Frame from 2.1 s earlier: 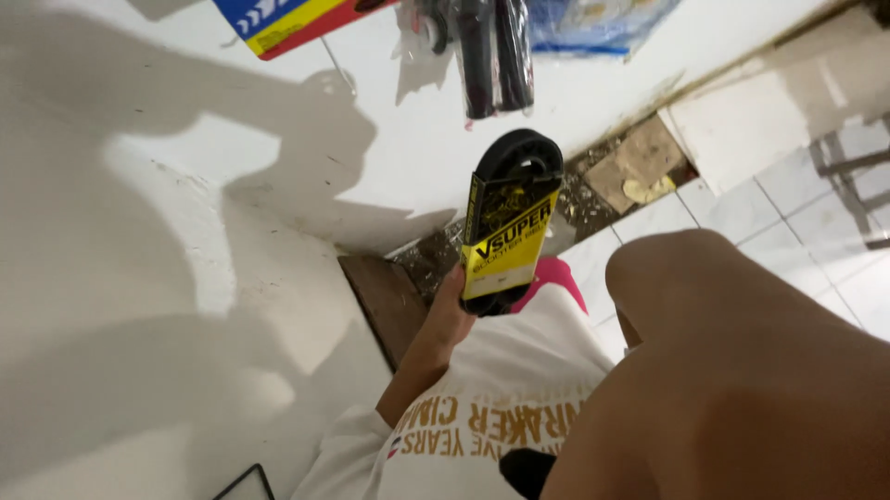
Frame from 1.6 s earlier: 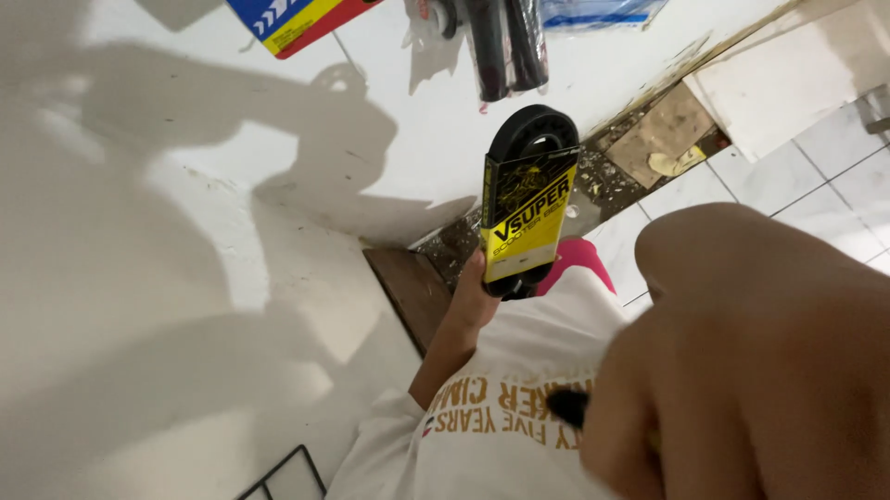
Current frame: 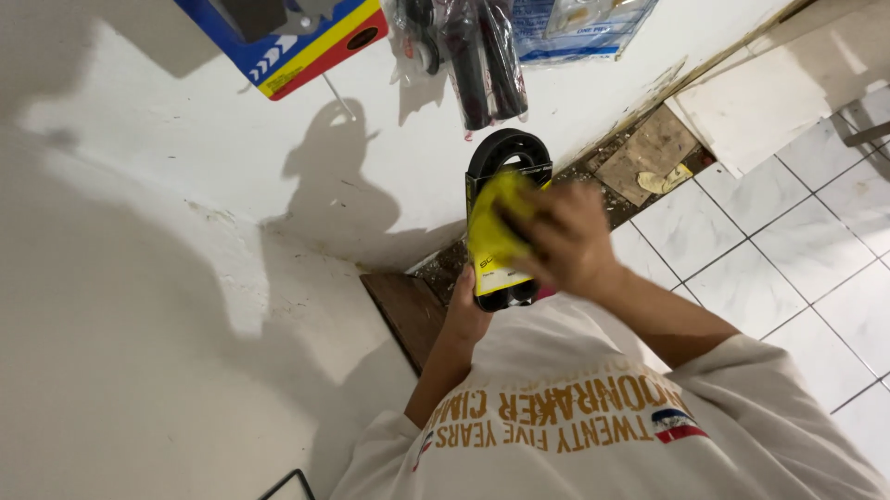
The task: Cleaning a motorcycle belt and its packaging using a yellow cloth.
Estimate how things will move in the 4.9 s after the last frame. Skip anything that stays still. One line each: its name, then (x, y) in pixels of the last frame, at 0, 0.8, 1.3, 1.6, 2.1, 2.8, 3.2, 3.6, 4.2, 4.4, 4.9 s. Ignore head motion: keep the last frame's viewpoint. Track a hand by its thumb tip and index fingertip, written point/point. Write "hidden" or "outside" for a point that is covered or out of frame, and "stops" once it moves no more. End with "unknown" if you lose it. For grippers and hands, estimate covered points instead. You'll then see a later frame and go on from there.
black scooter belt in yellow and black sleeve: (506, 219) (506, 219) (515, 215) (507, 227) (502, 227) (492, 219) (491, 216) (486, 212) (493, 209) (496, 216) (506, 202)
yellow cloth with black trim: (502, 219) (501, 212) (490, 240) (516, 203) (544, 195) (552, 187) (542, 196) (518, 227) (491, 271) (525, 182) (489, 253)
left hand: (468, 264)/(498, 248) (471, 266)/(503, 252) (484, 267)/(508, 257) (474, 267)/(507, 254) (461, 267)/(502, 250) (441, 260)/(480, 243) (441, 257)/(477, 240) (442, 258)/(477, 239) (454, 259)/(482, 237) (453, 259)/(489, 241) (450, 253)/(497, 235)
right hand: (505, 250)/(515, 201) (509, 241)/(510, 191) (497, 263)/(502, 211) (513, 242)/(526, 188) (544, 231)/(549, 183) (552, 235)/(545, 195) (545, 242)/(539, 200) (530, 262)/(514, 234) (506, 287)/(485, 257) (532, 225)/(516, 194) (509, 266)/(490, 247)

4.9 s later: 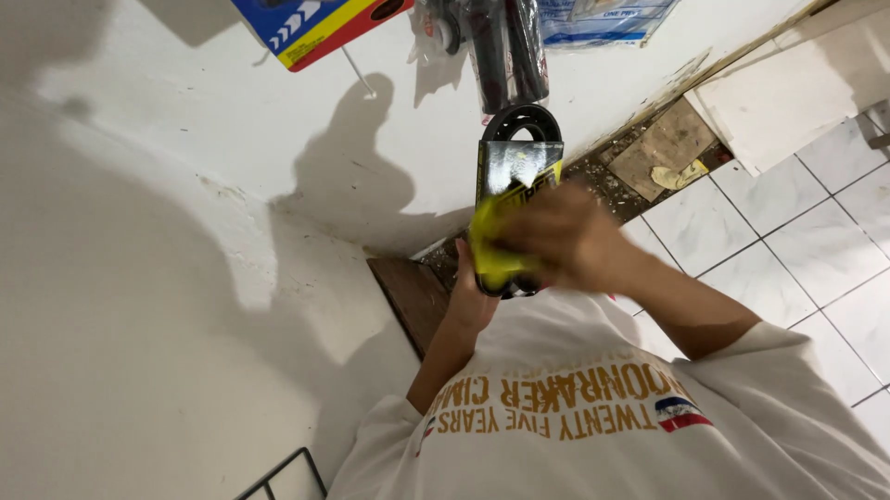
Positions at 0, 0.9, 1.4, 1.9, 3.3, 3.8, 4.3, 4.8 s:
black scooter belt in yellow and black sleeve: (517, 194) (502, 187) (497, 187) (491, 182) (476, 170) (474, 175) stops
yellow cloth with black trim: (499, 242) (507, 246) (504, 258) (507, 255) (497, 256) (509, 270) (551, 250) (527, 242)
left hand: (458, 243)/(506, 227) (467, 240)/(500, 223) (454, 243)/(495, 224) (480, 245)/(495, 222) (440, 233)/(492, 213) (436, 237)/(477, 214) stops
right hand: (518, 256)/(500, 235) (526, 259)/(498, 256) (520, 287)/(495, 272) (510, 283)/(496, 267) (506, 286)/(485, 259) (531, 284)/(511, 261) (559, 271)/(536, 250) (543, 278)/(517, 247)

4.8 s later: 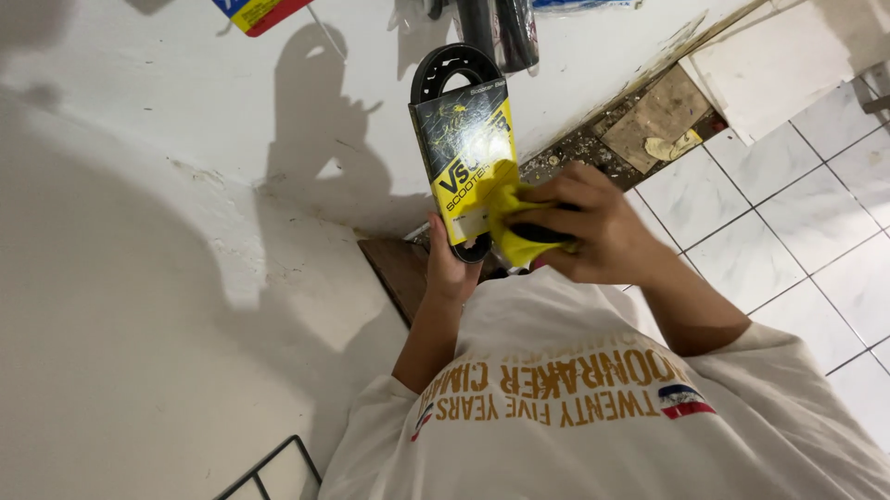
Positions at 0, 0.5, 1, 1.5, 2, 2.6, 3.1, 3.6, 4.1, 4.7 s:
black scooter belt in yellow and black sleeve: (466, 153) (467, 156) (493, 173) (501, 187) (510, 188) (520, 180) (510, 183) (516, 175) stops
yellow cloth with black trim: (520, 219) (517, 202) (491, 248) (541, 133) (526, 156) (529, 145) (519, 162) (541, 99) (534, 143) (530, 149)
left hand: (428, 215)/(466, 190) (429, 220)/(462, 209) (424, 235)/(485, 209) (457, 236)/(499, 212) (473, 231)/(508, 218) (484, 218)/(518, 213) (476, 213)/(511, 210) (480, 209)/(524, 218) (471, 208)/(514, 198) (479, 219)/(517, 211)
right hand: (538, 256)/(510, 225) (533, 233)/(510, 194) (493, 263)/(486, 245) (518, 198)/(532, 133) (534, 192)/(532, 137) (524, 173)/(529, 126) (524, 182)/(529, 136) (534, 137)/(558, 77) (539, 162)/(546, 117) (543, 169)/(553, 126)

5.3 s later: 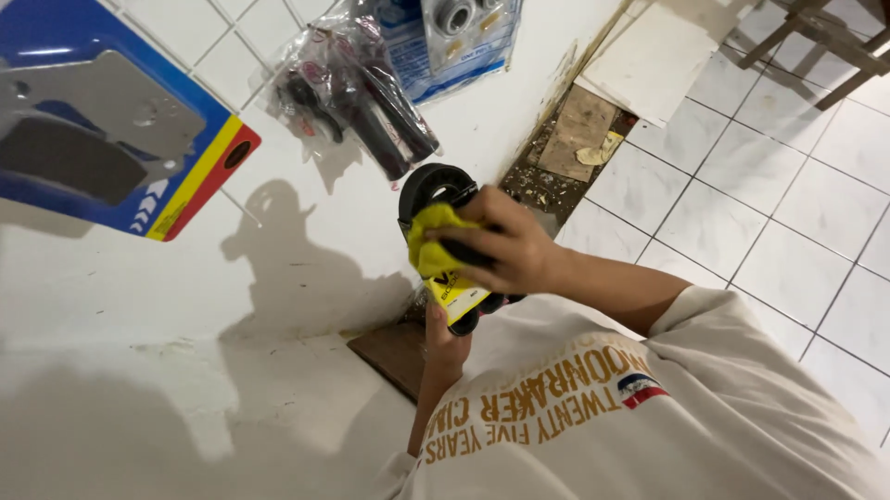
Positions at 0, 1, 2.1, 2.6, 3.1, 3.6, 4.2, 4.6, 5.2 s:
black scooter belt in yellow and black sleeve: (448, 251) (442, 258) (460, 261) (463, 261) (467, 258) (462, 260) (449, 257) (453, 249) (482, 263)
yellow cloth with black trim: (441, 242) (446, 219) (451, 235) (465, 221) (454, 250) (476, 215) (474, 251) (463, 278) (533, 158)
left hand: (443, 302)/(453, 273) (430, 310)/(453, 274) (444, 315)/(454, 275) (448, 311)/(462, 277) (447, 315)/(461, 279) (442, 315)/(460, 275) (416, 310)/(448, 276) stops
right hand: (457, 252)/(450, 209) (451, 253)/(449, 211) (457, 261)/(463, 218) (467, 251)/(475, 212) (465, 267)/(467, 227) (474, 244)/(479, 209) (491, 262)/(486, 224) (480, 286)/(466, 262) (534, 156)/(539, 122)

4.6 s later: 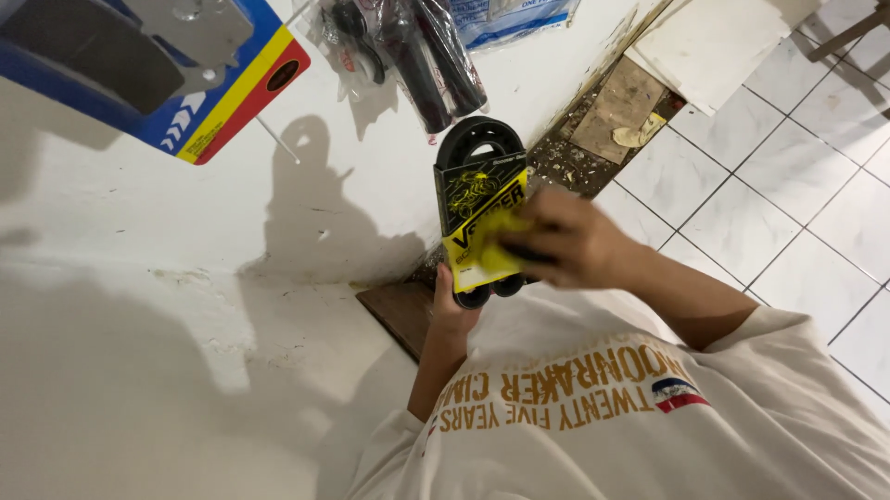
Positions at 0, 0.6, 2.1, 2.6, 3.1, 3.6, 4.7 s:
black scooter belt in yellow and black sleeve: (483, 211) (511, 230) (515, 230) (490, 216) (490, 205) (485, 205) (465, 222)
yellow cloth with black trim: (501, 242) (603, 116) (571, 132) (575, 177) (511, 239) (496, 277) (491, 273)
left hand: (437, 265)/(473, 240) (433, 267)/(479, 248) (480, 269)/(538, 265) (464, 262)/(501, 242) (466, 255)/(479, 227) (461, 248)/(483, 226) (454, 247)/(480, 241)
right hand: (516, 253)/(507, 224) (603, 114)/(619, 73) (552, 178)/(561, 121) (580, 204)/(597, 115) (518, 250)/(504, 223) (502, 295)/(483, 270) (502, 303)/(486, 273)

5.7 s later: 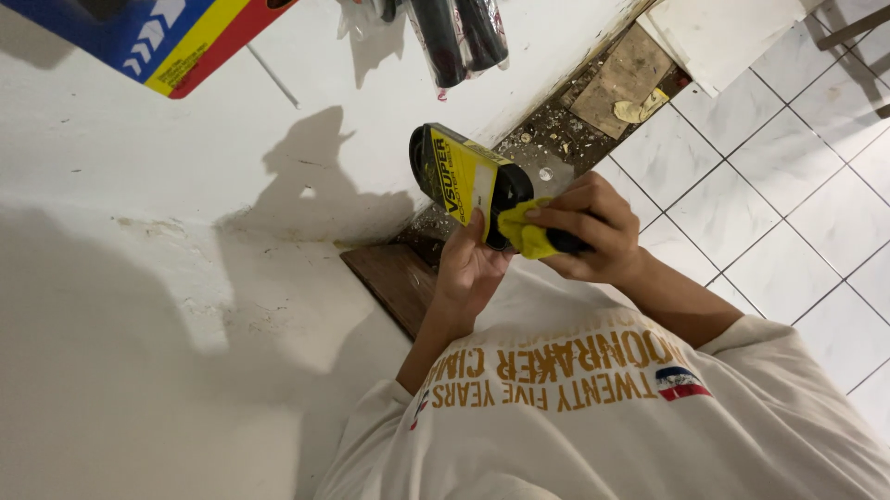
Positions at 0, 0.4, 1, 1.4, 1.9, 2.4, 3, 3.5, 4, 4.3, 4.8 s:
black scooter belt in yellow and black sleeve: (467, 181) (463, 180) (476, 190) (490, 197) (483, 222) (480, 215) (522, 269) (508, 249) (479, 206) (507, 226) (538, 264)
yellow cloth with black trim: (533, 229) (563, 243) (569, 226) (557, 207) (528, 188) (501, 252) (560, 182) (578, 175) (514, 241) (584, 176) (582, 180)
left hand: (469, 210)/(499, 194) (465, 225)/(487, 208) (483, 244)/(496, 224) (487, 242)/(503, 209) (453, 213)/(475, 207) (446, 212)/(466, 191) (488, 255)/(497, 221) (474, 230)/(487, 211) (453, 212)/(473, 194) (472, 223)/(471, 192) (502, 256)/(505, 219)
right hand: (528, 244)/(535, 211) (567, 251)/(551, 206) (565, 233)/(551, 190) (561, 222)/(554, 169) (519, 212)/(530, 159) (528, 292)/(507, 246) (545, 180)/(524, 155) (572, 182)/(563, 153) (514, 263)/(519, 229) (580, 188)/(594, 153) (572, 185)/(546, 160)

